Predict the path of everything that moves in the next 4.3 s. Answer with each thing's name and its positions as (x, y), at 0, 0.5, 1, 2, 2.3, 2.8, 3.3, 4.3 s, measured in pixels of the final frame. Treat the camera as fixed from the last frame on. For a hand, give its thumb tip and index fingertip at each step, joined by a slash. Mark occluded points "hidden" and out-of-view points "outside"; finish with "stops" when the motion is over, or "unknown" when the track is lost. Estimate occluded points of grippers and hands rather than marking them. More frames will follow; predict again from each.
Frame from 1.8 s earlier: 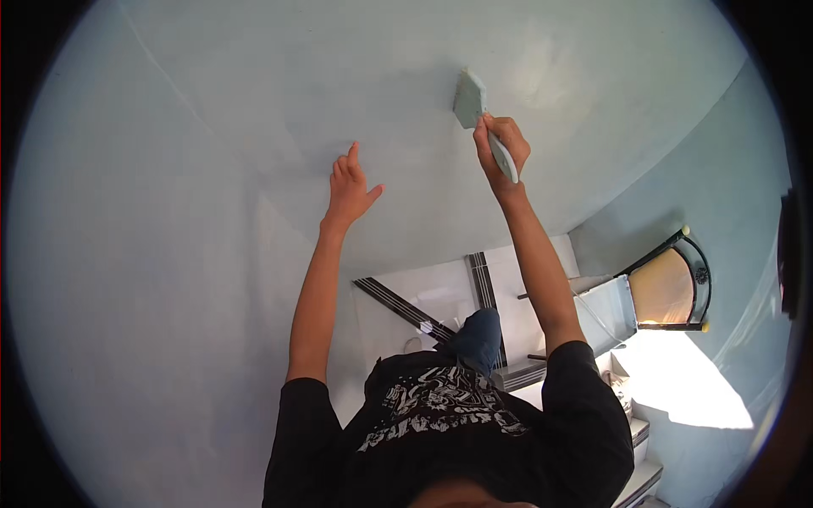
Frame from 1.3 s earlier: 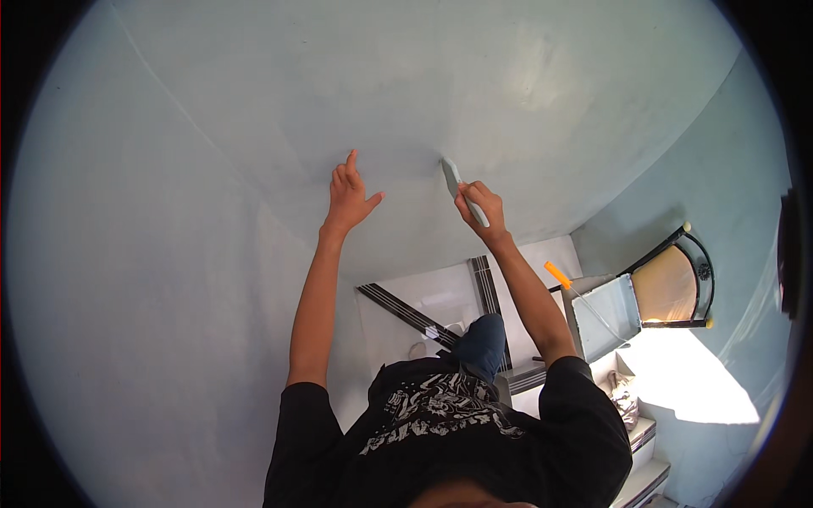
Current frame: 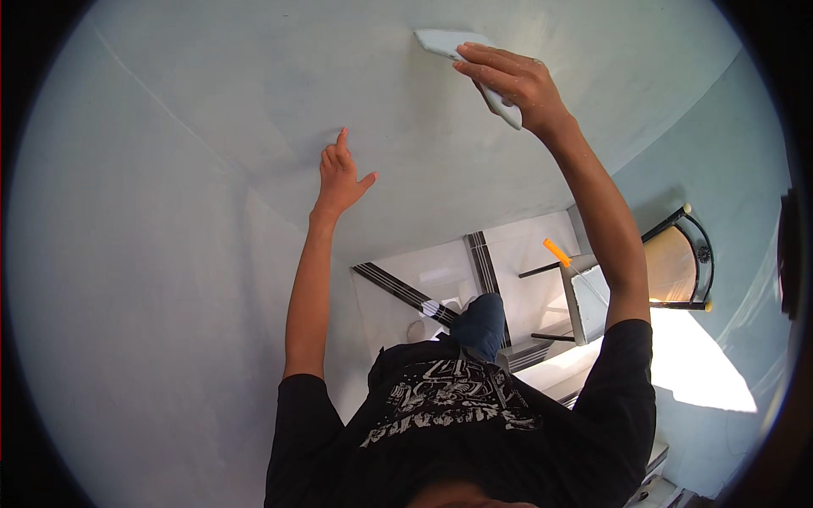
wide pale blue paintbrush: (473, 63) (438, 140) (440, 135) (452, 181) (469, 120) (456, 162) (461, 126) outside
right hand: (482, 77)/(460, 65) (438, 154)/(431, 148) (452, 149)/(439, 139) (454, 185)/(455, 182) (470, 125)/(475, 120) (456, 167)/(458, 166) (459, 133)/(463, 130) outside

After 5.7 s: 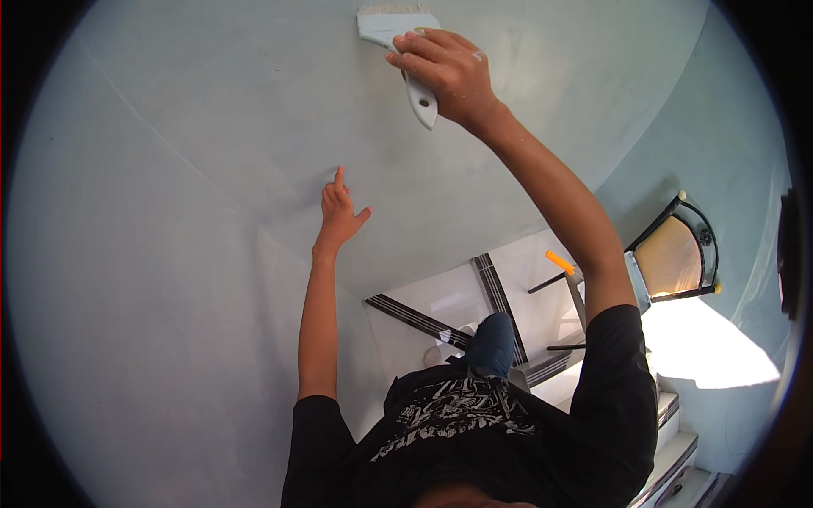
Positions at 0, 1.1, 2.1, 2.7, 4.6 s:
wide pale blue paintbrush: (405, 53) (630, 287) (630, 278) (624, 271) (625, 280)
left hand: (369, 210)/(341, 167) (323, 191)/(286, 178) (297, 192)/(281, 180) (268, 198)/(302, 180) (282, 198)/(262, 188)
right hand: (406, 64)/(395, 58) (628, 295)/(633, 286) (633, 275)/(635, 276) (630, 268)/(628, 275) (629, 277)/(628, 276)

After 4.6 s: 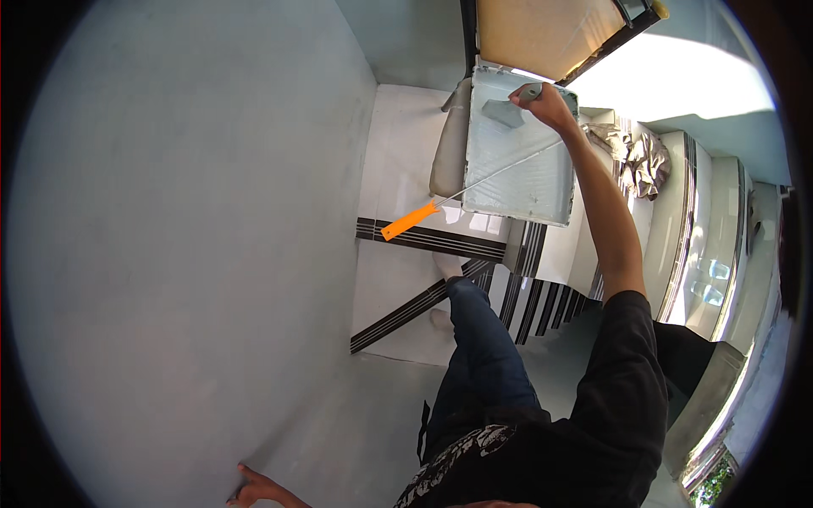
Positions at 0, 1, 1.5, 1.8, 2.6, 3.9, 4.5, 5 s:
wide pale blue paintbrush: (513, 108) (232, 477) (214, 486) (257, 456) outside (202, 495) (220, 463) outside
left hand: (233, 466)/(227, 492) (267, 459)/(255, 489) (247, 440)/(274, 447) (247, 441)/(273, 446) (243, 437)/(270, 446) stops
right hand: (513, 101)/(511, 98) (236, 482)/(220, 467) (224, 482)/(216, 491) (264, 451)/(252, 459) outside (223, 489)/(215, 503) (231, 455)/(223, 469) outside

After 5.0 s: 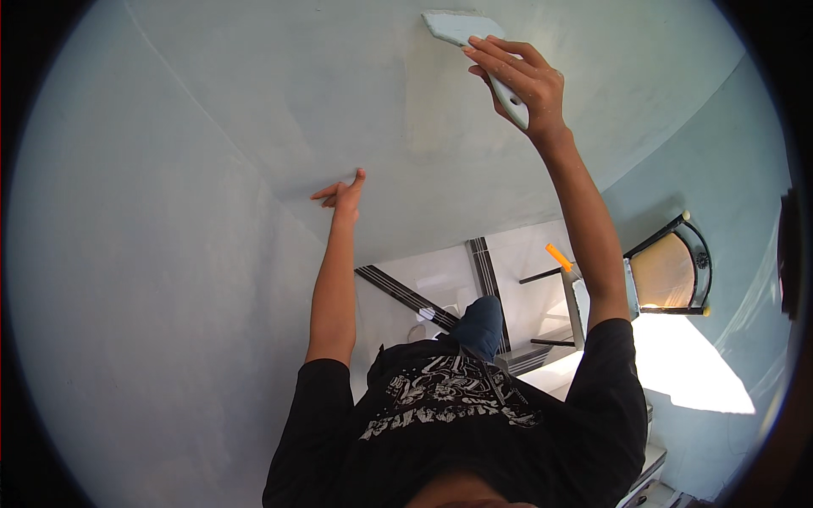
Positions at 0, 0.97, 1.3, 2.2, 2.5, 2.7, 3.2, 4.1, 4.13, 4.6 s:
wide pale blue paintbrush: (479, 53) (463, 85) (477, 31) (420, 102) (426, 38) (428, 108) (415, 173) (440, 74) (431, 90) (398, 161)
right hand: (476, 71)/(463, 53) (477, 100)/(458, 84) (475, 50)/(469, 34) (425, 114)/(415, 104) (428, 45)/(426, 33) (428, 112)/(431, 109) (421, 179)/(418, 175) (438, 100)/(428, 76) (431, 115)/(422, 93) (407, 178)/(391, 160)

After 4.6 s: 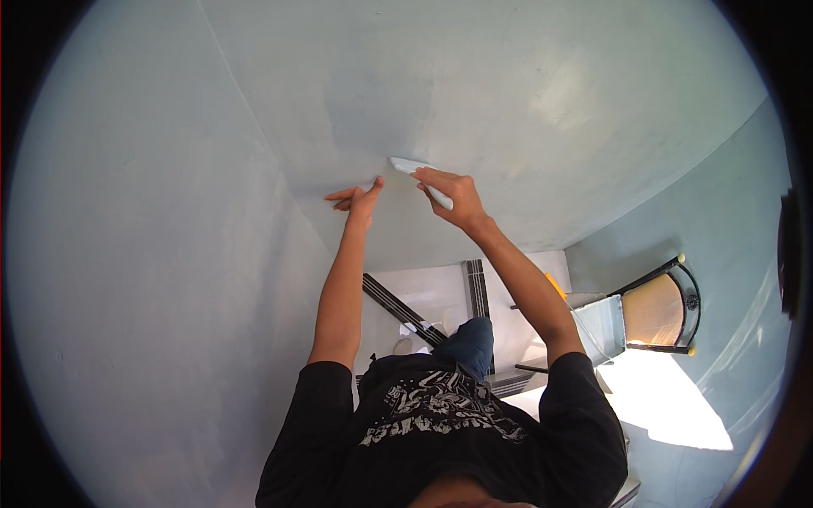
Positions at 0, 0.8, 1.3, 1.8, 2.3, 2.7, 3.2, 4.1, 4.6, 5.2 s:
wide pale blue paintbrush: (419, 175) (489, 122) (466, 183) (509, 146) (478, 192) (502, 155) (499, 121) (497, 163) (592, 6) (475, 116)
left hand: (382, 174)/(330, 201) (386, 173)/(334, 199) (377, 185)/(333, 191) (334, 216)/(313, 191) (313, 299)/(319, 294) (328, 262)/(326, 242) (356, 221)/(338, 187) (354, 214)/(335, 172) (352, 218)/(331, 175) (349, 219)/(332, 178)
right hand: (425, 193)/(413, 173) (487, 143)/(481, 129) (469, 201)/(460, 189) (509, 167)/(502, 152) (478, 208)/(473, 196) (500, 172)/(496, 160) (495, 145)/(492, 129) (498, 180)/(487, 165) (578, 17)/outside (467, 120)/(475, 120)

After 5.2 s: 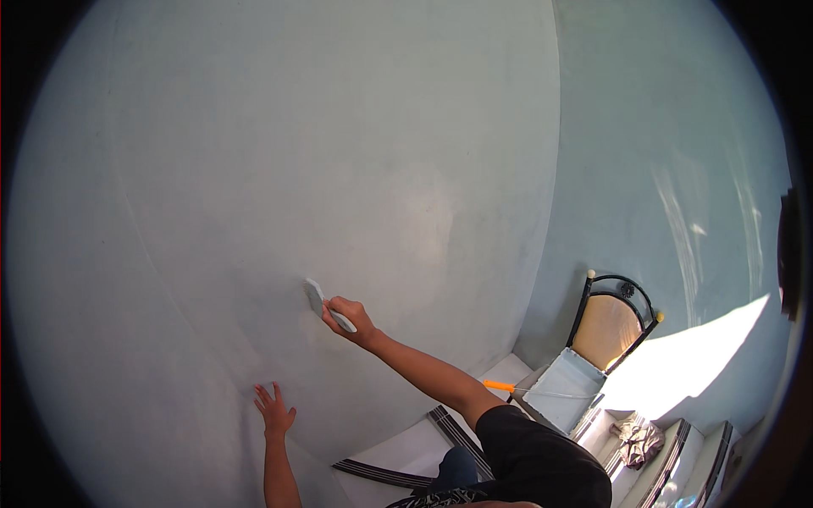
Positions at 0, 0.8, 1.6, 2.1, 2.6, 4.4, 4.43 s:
wide pale blue paintbrush: (325, 306) (293, 236) (328, 370) (311, 297) (307, 307) (327, 353) (327, 347)
right hand: (322, 311)/(326, 308) (292, 245)/(291, 240) (339, 375)/(327, 367) (317, 301)/(307, 294) (306, 310)/(307, 301) (330, 357)/(322, 350) (331, 352)/(321, 345)

